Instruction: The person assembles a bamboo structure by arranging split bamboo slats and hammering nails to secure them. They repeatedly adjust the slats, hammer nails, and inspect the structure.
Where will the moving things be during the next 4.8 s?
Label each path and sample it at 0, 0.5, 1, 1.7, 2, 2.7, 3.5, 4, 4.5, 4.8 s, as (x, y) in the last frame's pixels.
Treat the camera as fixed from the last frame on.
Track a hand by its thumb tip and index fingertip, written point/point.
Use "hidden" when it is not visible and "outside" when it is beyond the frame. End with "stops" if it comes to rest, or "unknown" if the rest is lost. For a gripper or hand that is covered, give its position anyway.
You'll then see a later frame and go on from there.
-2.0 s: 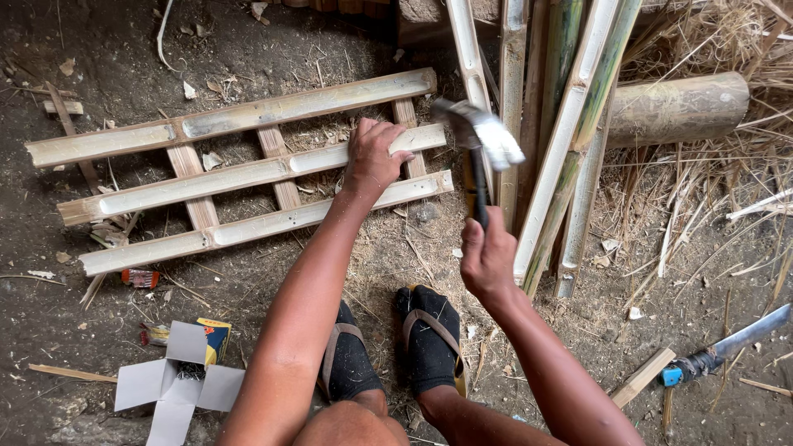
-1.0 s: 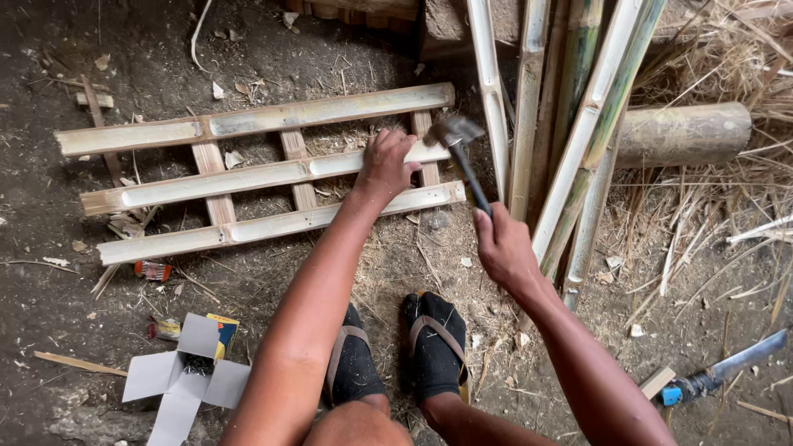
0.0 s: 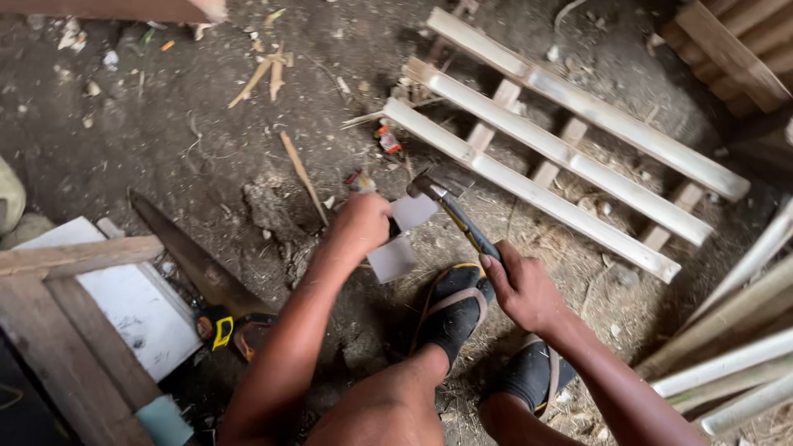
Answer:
claw hammer with yellow and black handle: (463, 224) (438, 231) (503, 167) (524, 155) (521, 144) (536, 164) (557, 166) (513, 149) (529, 128) (520, 142)
left hand: (387, 216)/(392, 214) (376, 230)/(381, 234) (450, 148)/(449, 146) (484, 107)/(485, 113) (486, 109)/(486, 114) (485, 127)/(481, 82) (481, 124)/(483, 97) (455, 126)/(471, 71) (457, 118)/(470, 69) (458, 103)/(469, 59)
right hand: (488, 259)/(500, 269) (456, 264)/(471, 278) (511, 206)/(513, 228) (526, 189)/(524, 213) (518, 177)/(517, 195) (532, 195)/(527, 216) (539, 185)/(531, 191) (521, 188)/(521, 208) (533, 168)/(531, 186) (524, 177)/(526, 202)

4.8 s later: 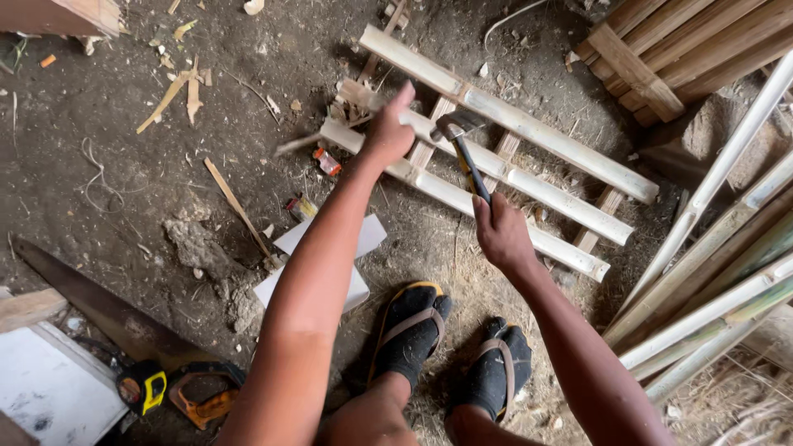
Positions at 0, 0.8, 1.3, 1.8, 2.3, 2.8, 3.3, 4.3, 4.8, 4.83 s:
claw hammer with yellow and black handle: (470, 165) (365, 277) (491, 231) (546, 217) (558, 199) (577, 198) (569, 202) (515, 288) stops
yellowish split bamboo slat: hidden hidden hidden hidden hidden hidden hidden (761, 270) (720, 277) (717, 275)
left hand: (404, 126)/(412, 81) (313, 267)/(321, 271) (455, 220)/(451, 215) (501, 162)/(507, 167) (496, 167)/(496, 155) (493, 194)/(497, 131) (490, 193)/(493, 128) (564, 295)/(574, 295) (600, 310)/(606, 311) (603, 311)/(611, 311)
right hand: (476, 199)/(479, 223) (389, 308)/(407, 312) (493, 266)/(500, 281) (548, 249)/(547, 268) (557, 247)/(550, 262) (572, 246)/(556, 257) (560, 241)/(544, 251) (654, 299)/(688, 306) (657, 322)/(664, 315) (660, 323)/(667, 314)

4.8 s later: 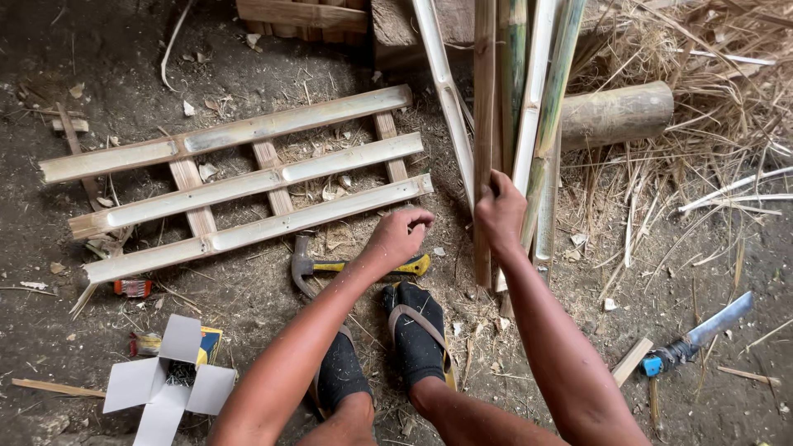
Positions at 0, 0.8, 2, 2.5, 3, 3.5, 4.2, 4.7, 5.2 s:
yellowish split bamboo slat: (484, 124) (340, 132) (277, 203) (282, 204) (270, 175) (287, 199) (275, 196) stops
left hand: (424, 225)/(434, 218) (285, 173)/(291, 141) (281, 212)/(270, 194) (283, 211)/(271, 194) (270, 184)/(259, 163) (298, 208)/(286, 192) (245, 225)/(238, 214) (181, 375)/(190, 372) (192, 382)/(202, 383)
right hand: (483, 191)/(485, 179) (422, 171)/(416, 165) (422, 160)/(425, 155) (425, 164)/(426, 161) (422, 132)/(420, 137) (428, 161)/(429, 160) (359, 176)/(361, 184) (184, 367)/(178, 360) (184, 385)/(182, 376)

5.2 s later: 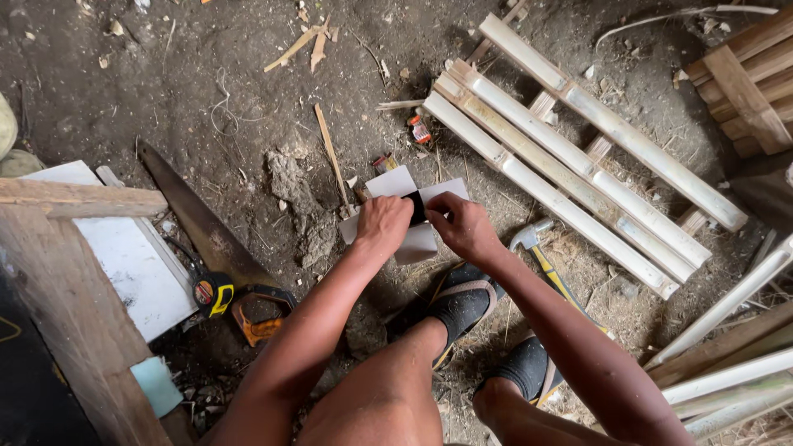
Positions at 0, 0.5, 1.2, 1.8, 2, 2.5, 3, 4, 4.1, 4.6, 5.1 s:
claw hammer with yellow and black handle: (554, 275) (554, 275) (595, 303) (714, 348) (682, 334) (688, 330) (650, 343) (735, 376) (672, 341) (666, 332) (559, 235)
yellowish split bamboo slat: (560, 175) (560, 175) (560, 175) (530, 170) (524, 169) (527, 171) (533, 174) (527, 176) (525, 175) (522, 171) (571, 181)
left hand: (396, 210)/(396, 217) (410, 202)/(409, 207) (667, 233)/(667, 230) (677, 279)/(673, 274) (673, 280)/(668, 275) (670, 277)/(669, 274) (655, 279)/(672, 262) (642, 273)/(655, 262) (643, 274)/(657, 261) (646, 273)/(658, 259) (515, 169)/(528, 161)
right hand: (433, 215)/(433, 207) (457, 213)/(456, 206) (613, 307)/(603, 324) (708, 377)/(697, 366) (690, 367)/(665, 373) (684, 355)/(661, 360) (648, 365)/(630, 372) (724, 382)/(704, 374) (672, 359)/(659, 358) (661, 356)/(641, 365) (571, 268)/(570, 280)

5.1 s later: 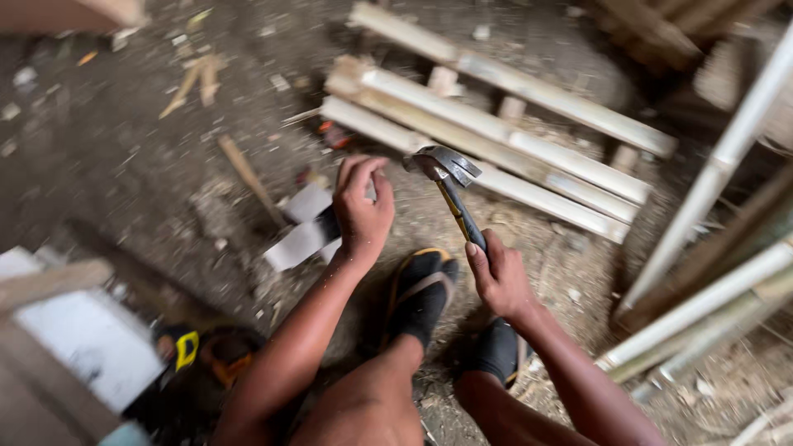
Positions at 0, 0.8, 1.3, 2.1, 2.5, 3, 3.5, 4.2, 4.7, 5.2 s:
claw hammer with yellow and black handle: (460, 211) (374, 236) (463, 200) (462, 173) (450, 160) (467, 165) (470, 153) (442, 155) (441, 155) (456, 152)
yellowish split bamboo slat: (481, 147) (481, 147) (481, 147) (456, 155) (462, 156) (468, 153) (467, 151) (464, 149) (458, 143) (454, 147)
left hand: (375, 174)/(381, 163) (314, 233)/(318, 237) (402, 161)/(403, 156) (406, 126)/(410, 131) (403, 125)/(409, 130) (412, 131)/(407, 121) (414, 147)/(400, 118) (415, 150)/(379, 101) stops
right hand: (469, 246)/(479, 255) (394, 267)/(412, 275) (474, 234)/(483, 250) (470, 203)/(476, 224) (454, 190)/(462, 202) (470, 193)/(474, 214) (472, 185)/(483, 204) (449, 186)/(452, 195) (455, 188)/(458, 209) (461, 182)/(470, 205)

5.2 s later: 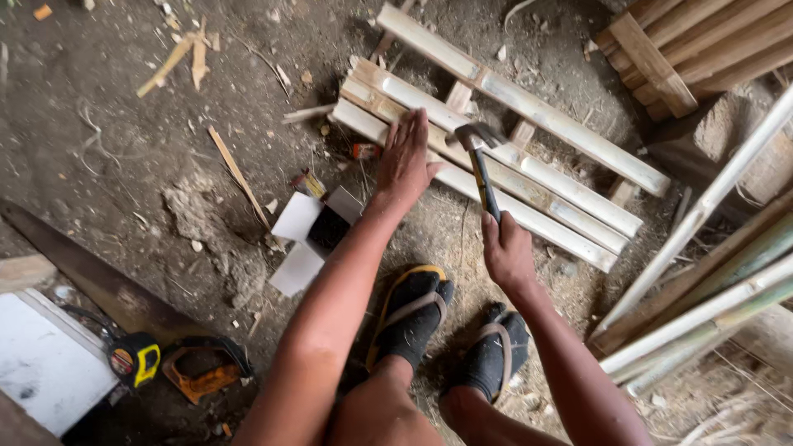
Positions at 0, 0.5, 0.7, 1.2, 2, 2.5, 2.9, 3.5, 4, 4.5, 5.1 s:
claw hammer with yellow and black handle: (484, 180) (385, 247) (361, 262) (369, 276) (433, 249) (517, 223) (539, 222) (585, 239) (521, 211) (523, 230) (544, 302)
yellowish split bamboo slat: (483, 167) (483, 167) (483, 167) (483, 167) (483, 167) (483, 167) (463, 161) (468, 162) (465, 159) (477, 162) (477, 162)
open cardboard box of nails: (325, 232) (324, 233) (325, 233) (331, 234) (314, 217) stops
left hand: (442, 169)/(422, 113) (320, 232)/(320, 235) (326, 219)/(323, 238) (319, 234)/(316, 236) (344, 200)/(343, 195) (477, 159)/(480, 156) (487, 162)/(485, 174) (466, 158)/(489, 140) (461, 159)/(489, 139) (463, 159)/(482, 139) (626, 330)/(641, 329)
right hand: (485, 211)/(487, 234) (407, 279)/(424, 286) (387, 292)/(408, 298) (392, 303)/(411, 310) (444, 285)/(448, 303) (511, 257)/(509, 278) (526, 262)/(518, 278) (555, 256)/(544, 257) (519, 247)/(515, 268) (519, 263)/(521, 275) (606, 346)/(610, 342)

